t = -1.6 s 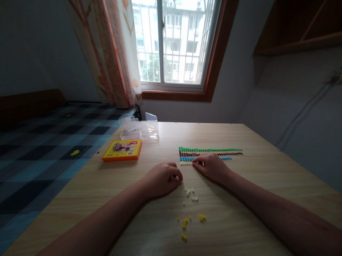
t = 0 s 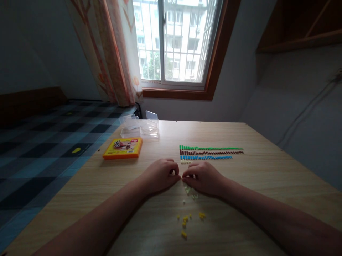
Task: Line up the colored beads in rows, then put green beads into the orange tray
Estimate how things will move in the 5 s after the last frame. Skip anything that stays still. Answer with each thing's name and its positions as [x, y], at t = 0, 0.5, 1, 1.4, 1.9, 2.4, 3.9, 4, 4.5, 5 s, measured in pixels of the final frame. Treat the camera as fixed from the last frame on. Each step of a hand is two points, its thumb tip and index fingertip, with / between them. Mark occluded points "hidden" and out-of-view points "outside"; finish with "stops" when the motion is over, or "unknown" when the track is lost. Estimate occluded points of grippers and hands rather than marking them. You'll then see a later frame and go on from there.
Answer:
small cream bead: [182, 178] [185, 174] [197, 165] [197, 164] stops
small cream bead: [193, 188] [193, 188] [193, 188] [193, 188] [193, 188] [193, 188] [193, 188] [193, 188] [194, 187] [198, 165]
left hand: [176, 177]/[177, 178] [178, 177]/[176, 178] [181, 173]/[176, 178] [180, 173]/[176, 178] [180, 173]/[175, 178] [180, 173]/[175, 178] [180, 183]/[184, 184] [182, 187]/[186, 187] [181, 186]/[185, 188] [180, 182]/[184, 184]
right hand: [184, 179]/[183, 181] [187, 174]/[187, 177] [200, 165]/[199, 167] [201, 164]/[198, 166] [200, 164]/[196, 166] [199, 164]/[195, 166] [197, 178]/[192, 179] [198, 184]/[192, 185] [197, 187]/[195, 190] [201, 167]/[197, 167]

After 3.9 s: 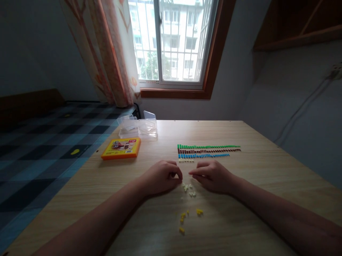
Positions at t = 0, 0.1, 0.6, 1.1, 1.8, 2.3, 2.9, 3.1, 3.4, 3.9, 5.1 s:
small cream bead: [191, 186] [191, 186] [191, 185] [195, 163] [195, 163] [195, 164] [194, 163] stops
right hand: [194, 176]/[189, 177] [195, 182]/[190, 183] [194, 185]/[193, 188] [198, 165]/[194, 166] [196, 163]/[191, 163] [196, 163]/[192, 162] [196, 162]/[192, 163] [196, 162]/[192, 164] [198, 163]/[193, 164] [196, 163]/[192, 164] [200, 163]/[196, 165]

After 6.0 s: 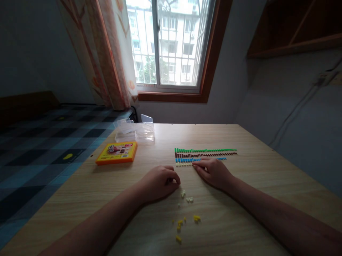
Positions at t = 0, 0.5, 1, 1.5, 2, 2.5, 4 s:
small cream bead: [180, 186] [179, 186] [178, 188] [180, 186] [186, 182] [187, 182] [197, 166]
right hand: [196, 167]/[192, 167] [197, 167]/[192, 168] [192, 185]/[183, 185] [191, 188]/[181, 188] [191, 181]/[189, 185] [190, 181]/[188, 185] [201, 165]/[198, 167]

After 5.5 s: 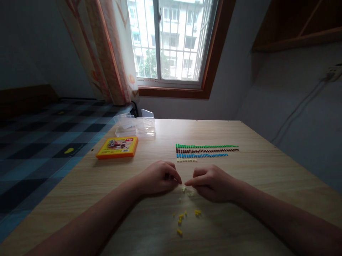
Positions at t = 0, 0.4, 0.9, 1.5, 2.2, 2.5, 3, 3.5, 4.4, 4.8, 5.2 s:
small cream bead: [185, 188] [191, 183] [201, 163] [198, 161] stops
small cream bead: [184, 191] [183, 189] [184, 189] [181, 184] [181, 183] [181, 183] [181, 184] [181, 183] [182, 184] [186, 182] [189, 182]
left hand: [175, 184]/[182, 186] [177, 189]/[185, 189] [179, 187]/[184, 190] [177, 183]/[181, 185] [178, 182]/[181, 185] [178, 182]/[181, 185] [178, 182]/[181, 185] [178, 182]/[181, 185] [179, 181]/[182, 184] [178, 178]/[180, 181] [177, 177]/[180, 181]
right hand: [196, 187]/[184, 188] [196, 184]/[193, 187] [204, 165]/[202, 168] [201, 161]/[198, 163] [200, 160]/[198, 162] [200, 160]/[198, 162] [200, 160]/[199, 162] [200, 160]/[198, 162] [193, 181]/[188, 184] [191, 183]/[186, 184] [195, 178]/[187, 179]

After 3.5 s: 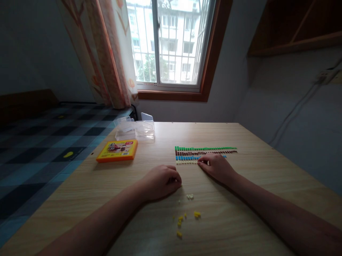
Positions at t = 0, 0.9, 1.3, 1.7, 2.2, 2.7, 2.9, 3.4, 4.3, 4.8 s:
small cream bead: [181, 186] [182, 186] [186, 185] [189, 185] [189, 184] [193, 185] [190, 184] [192, 186] [202, 173] [202, 169]
right hand: [199, 162]/[198, 164] [192, 184]/[188, 186] [191, 185]/[186, 186] [194, 180]/[187, 182] [193, 184]/[189, 185] [198, 185]/[195, 189] [197, 183]/[191, 185] [196, 186]/[195, 188] [205, 173]/[202, 175] [205, 169]/[203, 172]

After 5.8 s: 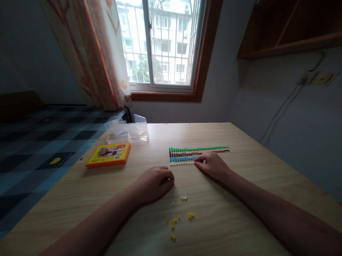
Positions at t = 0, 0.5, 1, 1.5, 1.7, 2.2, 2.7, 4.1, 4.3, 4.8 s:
small cream bead: [182, 197] [182, 197] [183, 198] [179, 191] [180, 191] [196, 172] [197, 163] stops
left hand: [171, 182]/[173, 186] [173, 191]/[178, 193] [176, 201]/[184, 201] [174, 185]/[182, 187] [172, 179]/[176, 182] [167, 180]/[173, 182] [168, 181]/[173, 183] [171, 191]/[169, 192] [170, 193]/[171, 193] [172, 201]/[179, 202]
right hand: [196, 162]/[194, 164] [194, 180]/[192, 182] [195, 200]/[189, 201] [192, 190]/[183, 192] [190, 190]/[180, 192] [201, 172]/[197, 176] [200, 164]/[195, 166] [194, 196]/[189, 199] [192, 198]/[189, 201] [192, 195]/[188, 197]

